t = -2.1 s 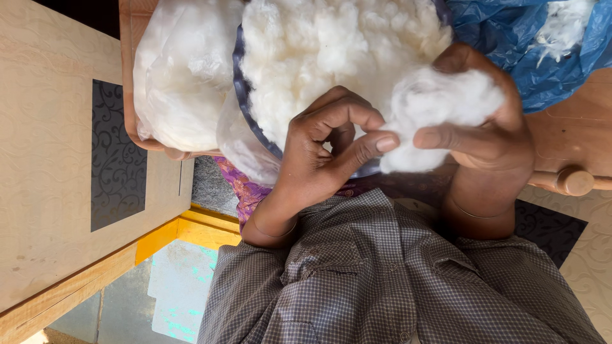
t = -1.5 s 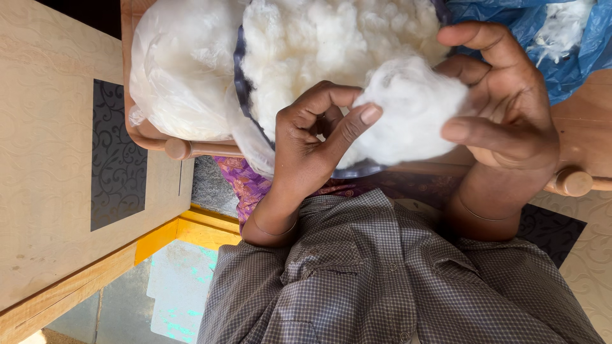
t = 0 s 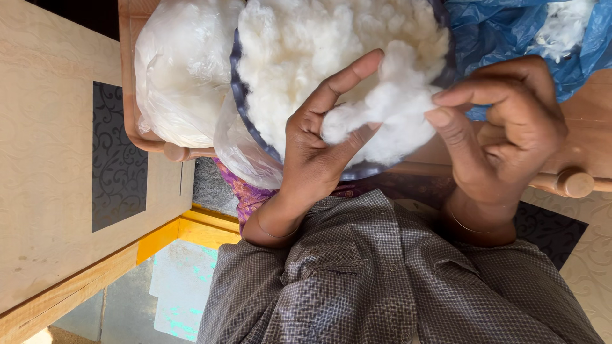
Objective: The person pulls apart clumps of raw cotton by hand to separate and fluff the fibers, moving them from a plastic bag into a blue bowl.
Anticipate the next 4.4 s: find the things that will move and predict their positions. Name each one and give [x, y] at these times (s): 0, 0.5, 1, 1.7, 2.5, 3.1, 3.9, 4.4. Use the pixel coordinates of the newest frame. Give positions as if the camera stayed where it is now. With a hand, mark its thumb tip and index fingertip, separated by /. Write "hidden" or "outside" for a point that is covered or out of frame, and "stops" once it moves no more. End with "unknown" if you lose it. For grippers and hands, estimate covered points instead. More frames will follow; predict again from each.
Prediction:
small white cotton clump: [390, 103] [383, 98] [379, 97] [368, 161] [290, 186] [333, 135] hidden hidden
translucent white plastic bag of cotton: [187, 76] [187, 76] [187, 76] [200, 89] [208, 96] [197, 103] [193, 120] [211, 112]
left hand: [378, 127]/[368, 75] [371, 130]/[360, 77] [363, 122]/[355, 105] [362, 192]/[319, 145] [244, 153]/[246, 123] [239, 159]/[205, 114] [293, 191]/[271, 147] [268, 190]/[225, 149]
right hand: [428, 105]/[443, 96] [404, 118]/[424, 106] [400, 130]/[417, 115] [387, 179]/[355, 124] [305, 190]/[292, 168] [348, 152]/[351, 122] [260, 129]/[242, 110] [245, 142]/[216, 105]

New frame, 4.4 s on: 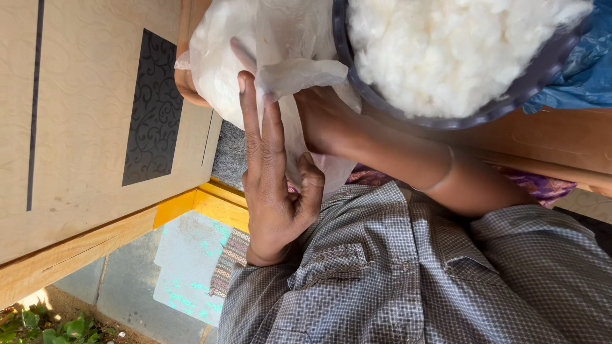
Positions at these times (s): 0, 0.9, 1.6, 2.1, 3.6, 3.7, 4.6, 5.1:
translucent white plastic bag of cotton: [260, 55] [265, 52] [254, 43] [240, 34] outside stops
blue scalloped bowl of cotton: [457, 34] [457, 34] [457, 34] [471, 25] [422, 49] stops
large white cotton clump: hidden hidden hidden hidden [441, 27] [471, 19] [481, 63] [499, 32]
left hand: [300, 158]/[267, 103] [283, 168]/[279, 157] [309, 104]/[300, 78] [318, 47]/[286, 34] [403, 67]/[388, 17] [420, 71]/outside [487, 135]/outside [439, 93]/[439, 2]
right hand: [274, 109]/[250, 65] [313, 155]/[300, 135] [367, 155]/[370, 145] [432, 136]/[428, 130] [420, 53]/outside [463, 49]/outside [455, 97]/[484, 10] [564, 35]/outside

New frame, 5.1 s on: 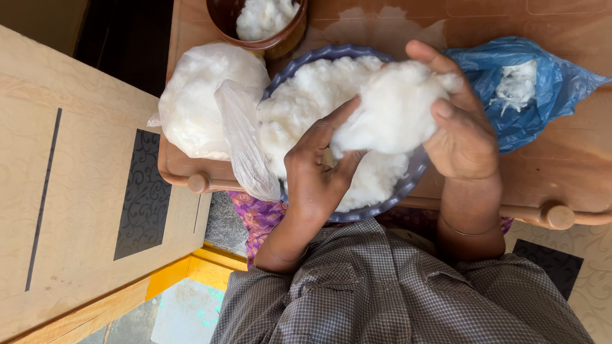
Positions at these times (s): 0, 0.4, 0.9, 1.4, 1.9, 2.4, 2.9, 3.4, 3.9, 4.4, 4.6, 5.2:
large white cotton clump: [396, 109] [418, 98] [421, 93] [422, 106] [409, 119] [401, 122] [406, 117] [403, 121] [408, 123] [410, 121] [417, 118] [405, 122]
left hand: [372, 149]/[353, 94] [386, 173]/[337, 86] [364, 140]/[350, 101] [382, 174]/[362, 106] [364, 141]/[360, 137] [366, 149]/[364, 139] [381, 157]/[376, 138] [379, 155]/[377, 142] [374, 148]/[366, 138] [374, 155]/[366, 136] [377, 153]/[364, 145] [376, 156]/[365, 139]
right hand: [432, 110]/[414, 51] [418, 112]/[419, 73] [444, 94]/[448, 49] [405, 141]/[435, 67] [423, 152]/[426, 78] [413, 161]/[423, 82] [405, 150]/[422, 77] [411, 161]/[421, 78] [402, 161]/[407, 84] [405, 155]/[416, 80] [402, 145]/[422, 69] [403, 163]/[411, 85]

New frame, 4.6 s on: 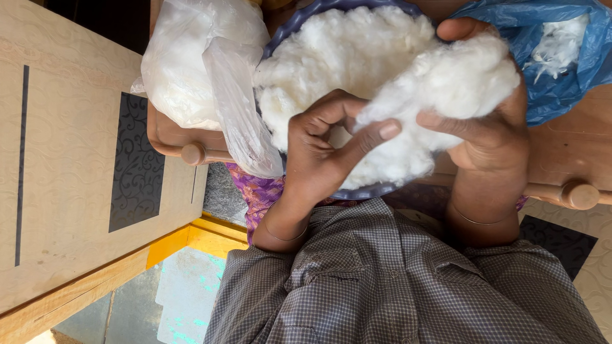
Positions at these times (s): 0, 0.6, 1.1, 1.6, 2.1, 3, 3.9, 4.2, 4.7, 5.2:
large white cotton clump: [444, 90] [430, 95] [425, 101] [427, 97] [446, 89] [436, 98] [433, 88] [434, 87] [437, 83] [429, 82]
left hand: [394, 130]/[380, 121] [394, 135]/[382, 114] [384, 125]/[373, 117] [382, 123]/[367, 120] [382, 132]/[369, 124] [385, 128]/[368, 131] [394, 128]/[376, 127] [383, 124]/[368, 124] [379, 119]/[367, 119] [389, 129]/[372, 122]
right hand: [424, 122]/[454, 29] [423, 142]/[440, 49] [409, 150]/[431, 62] [414, 145]/[444, 67] [445, 128]/[466, 38] [414, 146]/[453, 63] [420, 126]/[447, 40] [431, 125]/[466, 44] [438, 124]/[470, 47] [450, 121]/[459, 26]

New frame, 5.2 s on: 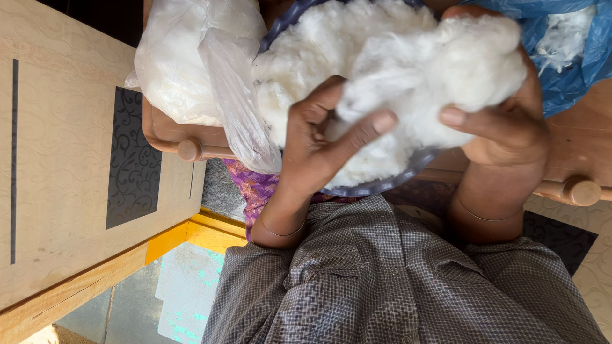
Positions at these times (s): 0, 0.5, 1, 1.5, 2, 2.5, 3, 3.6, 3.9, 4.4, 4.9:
large white cotton clump: [430, 76] [427, 77] [428, 76] [392, 102] [370, 88] [385, 89] [353, 78] [373, 102] [363, 99] stops
thin cotton strand: hidden hidden hidden hidden hidden hidden [445, 158] [517, 73] [550, 54] hidden hidden
left hand: [389, 124]/[372, 117] [392, 126]/[382, 113] [381, 118]/[375, 115] [398, 139]/[398, 115] [387, 121]/[376, 113] [391, 139]/[393, 106] [357, 107]/[351, 103] [380, 132]/[374, 120] [376, 128]/[367, 114] [376, 128]/[365, 112] [365, 121]/[355, 94]
right hand: [452, 117]/[461, 18] [446, 115]/[474, 32] [481, 100]/[478, 13] [407, 93]/[406, 44] [405, 165]/[432, 141] [388, 150]/[409, 131] [480, 191]/[497, 174] [537, 58]/[550, 56] [597, 29]/[602, 29] [576, 48]/[572, 37] [566, 57]/[577, 50]

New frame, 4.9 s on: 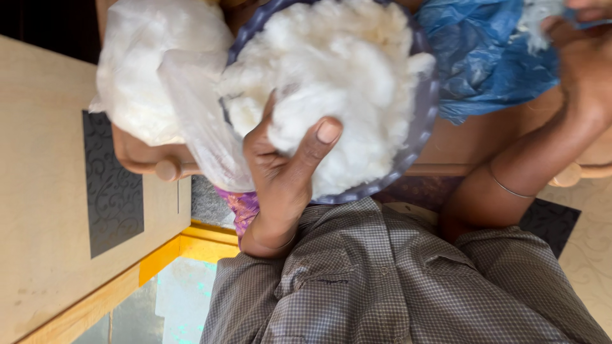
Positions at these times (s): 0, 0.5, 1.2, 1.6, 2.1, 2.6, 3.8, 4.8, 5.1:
large white cotton clump: [330, 103] [338, 91] [348, 94] [357, 80] stops
small cotton tuft: hidden hidden [387, 142] [382, 148] [381, 127] [365, 127] [393, 140] [354, 112] [364, 106]
left hand: [333, 128]/[320, 100] [326, 116]/[327, 94] [324, 129]/[323, 130] [368, 153]/[356, 129] [358, 150]/[342, 139] [357, 140]/[346, 132] [388, 153]/[381, 121] [340, 124]/[335, 124] [353, 125]/[347, 112]
right hand: [543, 36]/[554, 28] [527, 35]/[554, 21] [395, 144]/[408, 132] [422, 141]/[411, 119] [457, 110]/[454, 100] [436, 111]/[468, 71] [392, 145]/[412, 125] [538, 30]/[546, 24] [523, 35]/[509, 29]

